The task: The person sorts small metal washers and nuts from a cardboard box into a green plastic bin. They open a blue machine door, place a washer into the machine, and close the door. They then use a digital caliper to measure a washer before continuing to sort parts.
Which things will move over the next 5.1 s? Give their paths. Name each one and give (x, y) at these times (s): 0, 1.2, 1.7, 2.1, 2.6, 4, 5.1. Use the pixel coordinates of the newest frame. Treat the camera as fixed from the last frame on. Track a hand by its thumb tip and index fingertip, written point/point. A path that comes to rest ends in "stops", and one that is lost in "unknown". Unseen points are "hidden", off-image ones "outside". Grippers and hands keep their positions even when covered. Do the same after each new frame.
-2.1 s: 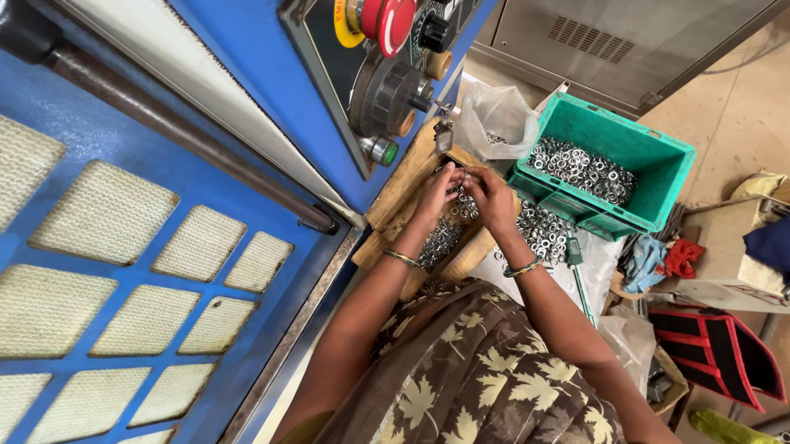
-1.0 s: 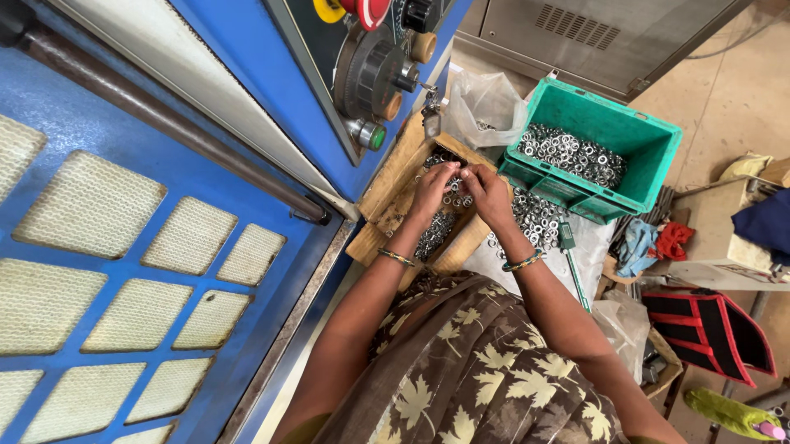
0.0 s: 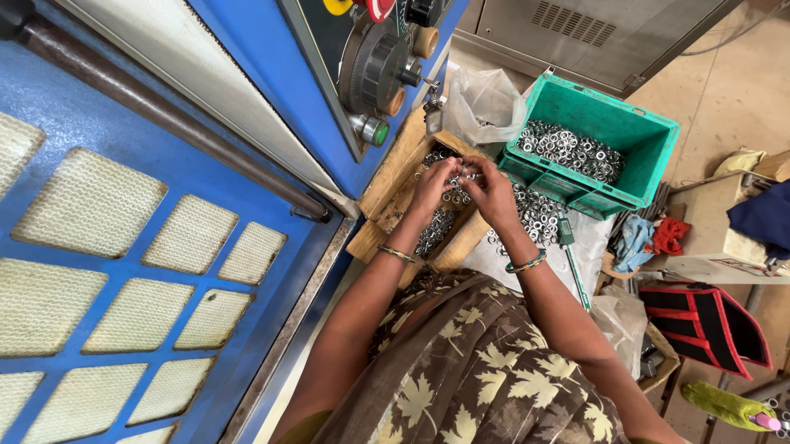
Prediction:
small metal washer: (462, 170) (478, 179) (490, 184) (483, 191) (470, 201) (490, 206) (509, 215)
steel gauge pin: hidden hidden hidden (547, 242) (514, 248) (526, 231) (521, 235)
left hand: (449, 161)/(459, 162) (467, 176)/(465, 190) (481, 186)/(485, 186) (480, 190)/(481, 194) (465, 196)/(467, 196) (477, 208)/(492, 197) (503, 223)/(521, 211)
right hand: (464, 183)/(469, 163) (488, 182)/(483, 176) (497, 186)/(496, 179) (489, 204)/(490, 182) (520, 245)/(517, 244) (514, 235)/(520, 224) (525, 233)/(503, 246)

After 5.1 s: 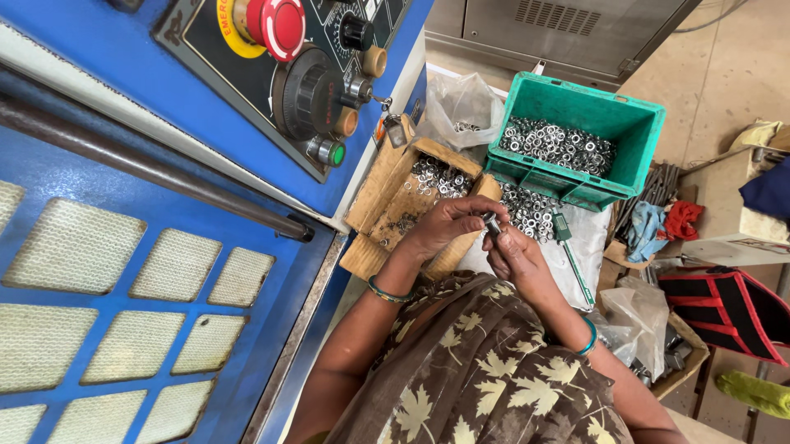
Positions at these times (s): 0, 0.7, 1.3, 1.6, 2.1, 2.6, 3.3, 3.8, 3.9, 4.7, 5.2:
small metal washer: (488, 217) (491, 218) (497, 220) (499, 222) (502, 212) (505, 222) (508, 215) stops
steel gauge pin: (499, 237) (501, 236) (505, 238) (503, 244) (514, 232) (510, 245) (518, 234) (514, 242) (514, 244) (521, 234) (521, 236)
left hand: (481, 226)/(501, 213) (484, 224)/(499, 215) (491, 226)/(505, 218) (491, 226)/(510, 224) (503, 218)/(522, 211) (501, 231)/(529, 229) (504, 226)/(515, 211) (502, 227)/(524, 219) (500, 225)/(524, 220) (508, 225)/(520, 211) (505, 226)/(523, 213)
right hand: (505, 234)/(487, 248) (501, 237)/(490, 246) (507, 240)/(492, 252) (518, 236)/(495, 258) (503, 233)/(501, 231) (526, 237)/(502, 259) (512, 236)/(505, 246) (528, 235)/(504, 256) (531, 235)/(506, 259) (508, 235)/(509, 239) (517, 237)/(505, 247)

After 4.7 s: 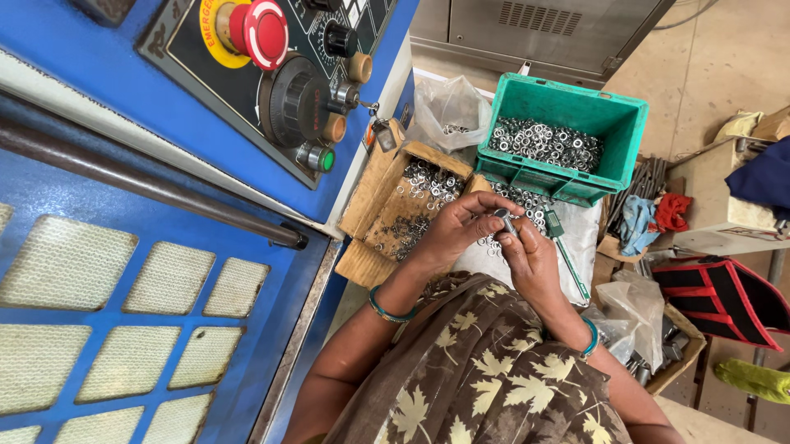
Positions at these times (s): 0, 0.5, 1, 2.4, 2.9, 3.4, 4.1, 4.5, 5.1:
small metal washer: (501, 213) (504, 216) (506, 214) (506, 219) (511, 221) (510, 215) (487, 179) (465, 207) (437, 214)
steel gauge pin: (513, 232) (514, 234) (517, 232) (516, 236) (518, 236) (519, 233) (511, 232) (492, 259) (492, 255)
left hand: (500, 223)/(511, 209) (497, 225)/(514, 211) (496, 224)/(512, 204) (502, 230)/(514, 212) (506, 233)/(522, 218) (507, 232)/(526, 213) (482, 190)/(494, 178) (459, 204)/(463, 203) (431, 204)/(431, 210)
right hand: (501, 233)/(502, 238) (510, 235)/(499, 246) (514, 232)/(501, 244) (509, 238)/(505, 244) (516, 235)/(502, 245) (522, 230)/(504, 246) (510, 233)/(506, 251) (488, 264)/(494, 258) (560, 240)/(566, 233)

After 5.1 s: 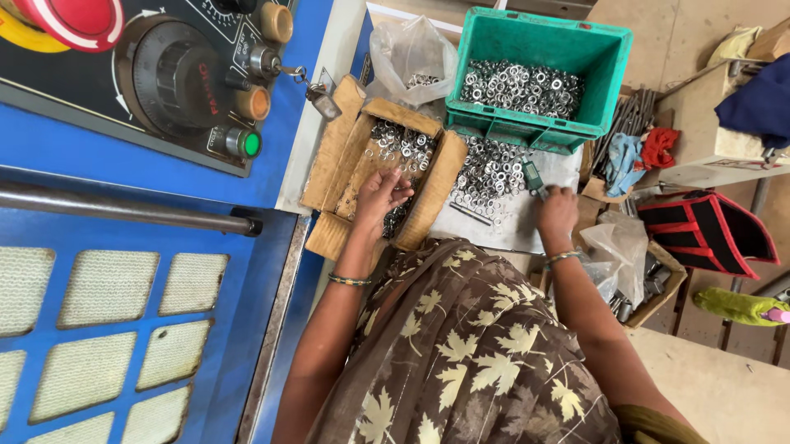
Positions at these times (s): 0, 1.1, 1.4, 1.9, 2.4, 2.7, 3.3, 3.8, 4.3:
small metal washer: (405, 183) (420, 181) (435, 182) (435, 180) (431, 177) stops
green digital caliper: (543, 197) (544, 196) (545, 206) (483, 219) (440, 239) (431, 248) (428, 252) (427, 248) (431, 245)
left hand: (397, 172)/(399, 178) (416, 182)/(419, 180) (432, 185)/(435, 179) (422, 191)/(422, 181) (418, 189)/(419, 172) stops
right hand: (540, 197)/(547, 189) (543, 197)/(559, 188) (535, 189)/(571, 190) (524, 173)/(558, 146) (510, 175)/(534, 145) (504, 180)/(530, 149) (498, 179)/(536, 155) (494, 176)/(539, 156) (492, 173)/(549, 162)

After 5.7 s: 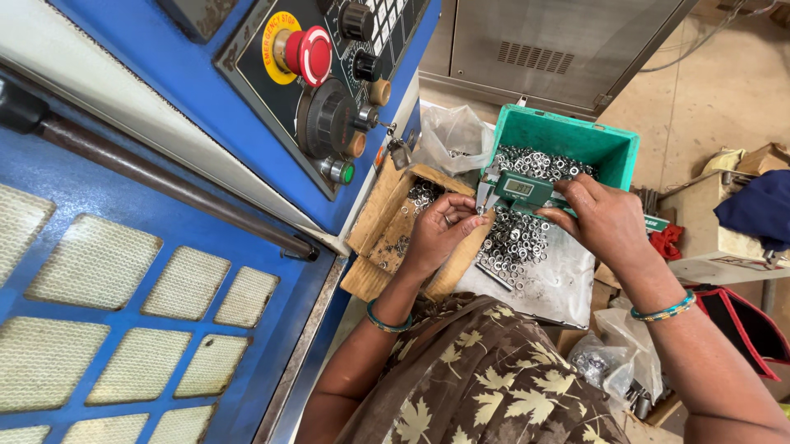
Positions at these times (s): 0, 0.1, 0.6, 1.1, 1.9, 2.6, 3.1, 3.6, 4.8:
right hand: (539, 215)/(561, 192) (541, 214)/(564, 195) (541, 216)/(588, 207) (541, 216)/(591, 210) (539, 223)/(583, 215) (539, 221)/(582, 215) (535, 218)/(561, 201) (539, 221)/(550, 197) (537, 225)/(554, 204)

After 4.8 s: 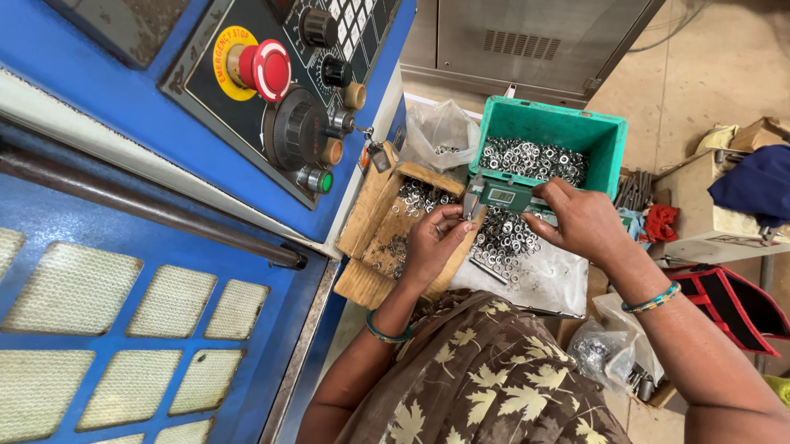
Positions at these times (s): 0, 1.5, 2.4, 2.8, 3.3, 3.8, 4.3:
small metal washer: (467, 220) (470, 219) (471, 221) (474, 224) (488, 225) (510, 230) (504, 229)
green digital caliper: (543, 205) (552, 202) (552, 204) (555, 205) (571, 209) (598, 222) (616, 218)
left hand: (468, 226)/(466, 211) (473, 229)/(471, 207) (471, 229)/(473, 212) (473, 231)/(475, 216) (487, 233)/(489, 217) (511, 238)/(512, 224) (501, 237)/(503, 220)
right hand: (524, 218)/(541, 197) (529, 216)/(564, 204) (529, 220)/(568, 210) (532, 221)/(572, 212) (545, 225)/(589, 217) (573, 231)/(612, 221) (596, 230)/(628, 235)

